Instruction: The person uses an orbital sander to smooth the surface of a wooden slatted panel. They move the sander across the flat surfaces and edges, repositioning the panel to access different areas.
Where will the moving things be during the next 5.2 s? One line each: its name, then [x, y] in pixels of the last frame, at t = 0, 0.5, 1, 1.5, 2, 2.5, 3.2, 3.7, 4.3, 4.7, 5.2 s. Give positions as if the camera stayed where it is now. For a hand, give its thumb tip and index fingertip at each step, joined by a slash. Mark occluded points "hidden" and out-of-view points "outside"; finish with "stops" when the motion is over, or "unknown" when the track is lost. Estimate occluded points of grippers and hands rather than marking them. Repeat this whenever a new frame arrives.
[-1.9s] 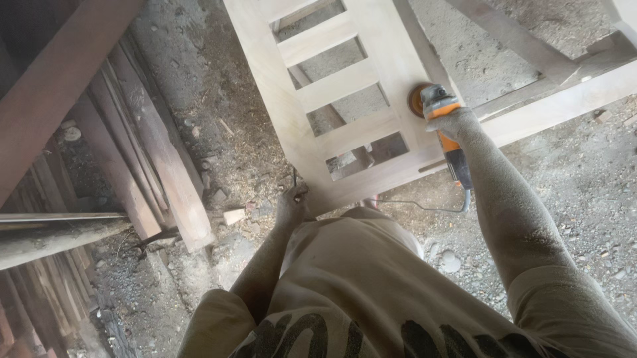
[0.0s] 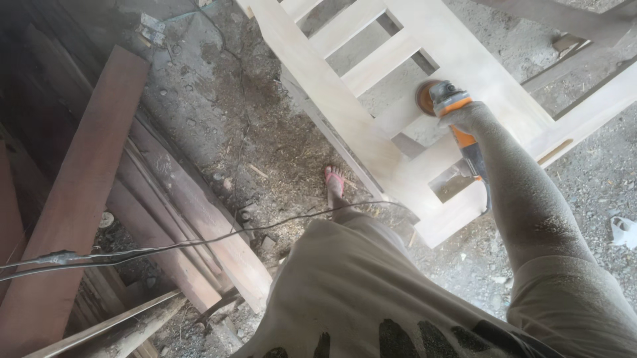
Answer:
orange and grey electric sander: [458, 124] [458, 90] [423, 111] [432, 113] [396, 141] [464, 77] [412, 57] [347, 91] [418, 41] [358, 82] [417, 44]
black power cord: hidden [261, 123] [270, 117] [224, 121] [360, 203] [245, 125] [217, 69] [227, 72] [319, 137] [326, 130] [319, 148]
right hand: [441, 127]/[453, 109] [447, 85]/[460, 79] [412, 130]/[423, 123] [412, 118]/[428, 115] [378, 141]/[393, 140] [452, 77]/[469, 78] [392, 52]/[412, 54] [338, 101]/[348, 97] [404, 37]/[421, 35] [345, 95]/[357, 89] [398, 39]/[419, 42]

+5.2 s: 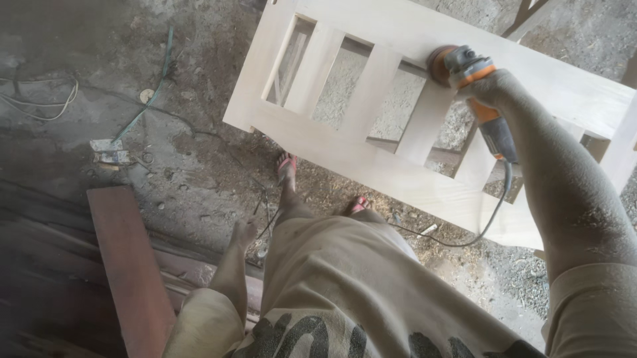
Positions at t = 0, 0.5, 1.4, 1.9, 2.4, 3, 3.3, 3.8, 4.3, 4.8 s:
orange and grey electric sander: [478, 93] [400, 104] [401, 79] [401, 122] [378, 25] [323, 112] [352, 28] [325, 105] [339, 85] [326, 148]
black power cord: [403, 228] [381, 198] [365, 201] [365, 193] [373, 201] [336, 193] [348, 196] [334, 173] [333, 190] hidden
left hand: [260, 216]/[260, 215] [238, 227]/[241, 226] [239, 227]/[238, 227] [247, 212]/[248, 212] [232, 240]/[213, 240] [233, 208]/[219, 205] [221, 216]/[212, 215] [229, 217]/[225, 217] [229, 209]/[226, 208] [206, 102]/[199, 84]
right hand: [456, 99]/[472, 85] [388, 116]/[392, 94] [385, 93]/[392, 72] [387, 138]/[393, 120] [369, 48]/[380, 28] [320, 126]/[323, 110] [336, 42]/[345, 25] [322, 124]/[330, 102] [324, 98]/[332, 75] [322, 166]/[334, 160]

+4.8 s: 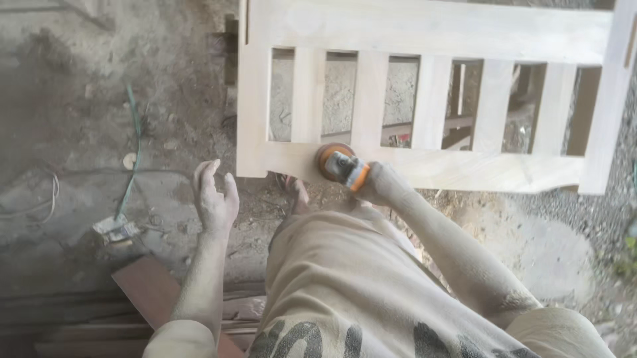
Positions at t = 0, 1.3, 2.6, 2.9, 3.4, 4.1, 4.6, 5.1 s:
orange and grey electric sander: [354, 174] [337, 170] [483, 216] [340, 204] [298, 192] [260, 119] [307, 33] [267, 158]
left hand: [228, 176]/[216, 162] [310, 209]/[335, 183] [285, 187]/[301, 162] [231, 184]/[239, 149] [137, 196]/[129, 176] [166, 177]/[164, 164] [206, 273]/[203, 273] [222, 259]/[215, 257]
right hand: [358, 193]/[365, 182] [330, 190]/[339, 196] [470, 200]/[487, 202] [320, 207]/[336, 210] [277, 194]/[297, 192] [249, 137]/[262, 128] [277, 59]/[288, 36] [284, 170]/[276, 155]

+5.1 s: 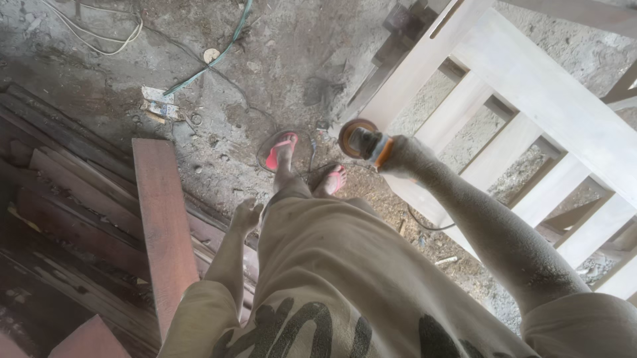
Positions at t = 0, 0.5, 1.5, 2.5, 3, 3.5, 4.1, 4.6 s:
orange and grey electric sander: [378, 150] [372, 151] [492, 26] [547, 112] [489, 37] outside outside [539, 102]
left hand: [264, 202]/[256, 196] [260, 234]/[258, 233] [350, 142]/[350, 143] [423, 58]/[442, 31] [442, 32]/[451, 19] [502, 47]/[509, 9] [507, 52]/[522, 24] outside
right hand: [387, 170]/[385, 153] [374, 169]/[379, 151] [466, 20]/[485, 9] [533, 95]/[545, 106] [472, 41]/[487, 48] [622, 153]/[631, 159] outside [521, 101]/[532, 100]

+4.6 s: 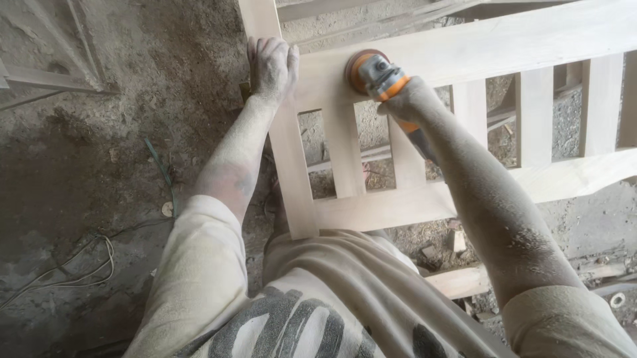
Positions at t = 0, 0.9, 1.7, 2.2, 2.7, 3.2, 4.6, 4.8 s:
orange and grey electric sander: [394, 99] [618, 49] [387, 107] [349, 145] [402, 259] [432, 268] [542, 251] [566, 244]
left hand: [293, 48]/[290, 51] [421, 105]/[425, 72] [304, 149]/[286, 119] [253, 237]/[241, 211] [316, 229]/[325, 199] [366, 253]/[401, 221] [546, 270]/[534, 266] [573, 264]/[562, 263]
right hand: [380, 114]/[389, 98] [596, 43]/[608, 35] [374, 120]/[388, 103] [337, 163]/[346, 142] [383, 269]/[394, 263] [449, 266]/[441, 255] [552, 239]/[541, 230] [577, 233]/[567, 224]

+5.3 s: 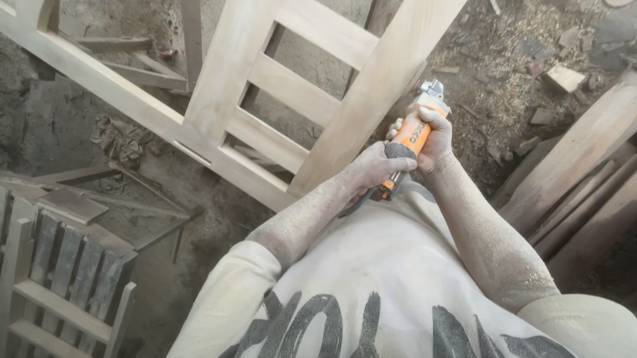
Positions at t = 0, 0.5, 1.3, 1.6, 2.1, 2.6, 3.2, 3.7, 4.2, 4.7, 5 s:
orange and grey electric sander: [412, 134] [340, 237] [327, 250] [314, 255] [309, 252] [348, 220] [313, 254] [338, 232] [325, 273] [310, 271] [310, 274]
left hand: [414, 165]/[409, 168] [335, 262]/[335, 260] [320, 277]/[322, 268] [305, 284]/[307, 277] [300, 280]/[301, 275] [336, 251]/[337, 243] [305, 282]/[306, 274] [334, 255]/[334, 249] [321, 307]/[322, 299] [306, 298]/[307, 295] [308, 302]/[308, 297]
right hand: [423, 112]/[407, 114] [346, 214]/[336, 213] [337, 235]/[324, 231] [324, 242]/[311, 240] [320, 238]/[301, 241] [360, 212]/[338, 213] [324, 237]/[302, 243] [351, 213]/[328, 216] [333, 259]/[321, 258] [316, 252]/[305, 253] [315, 255]/[304, 259]

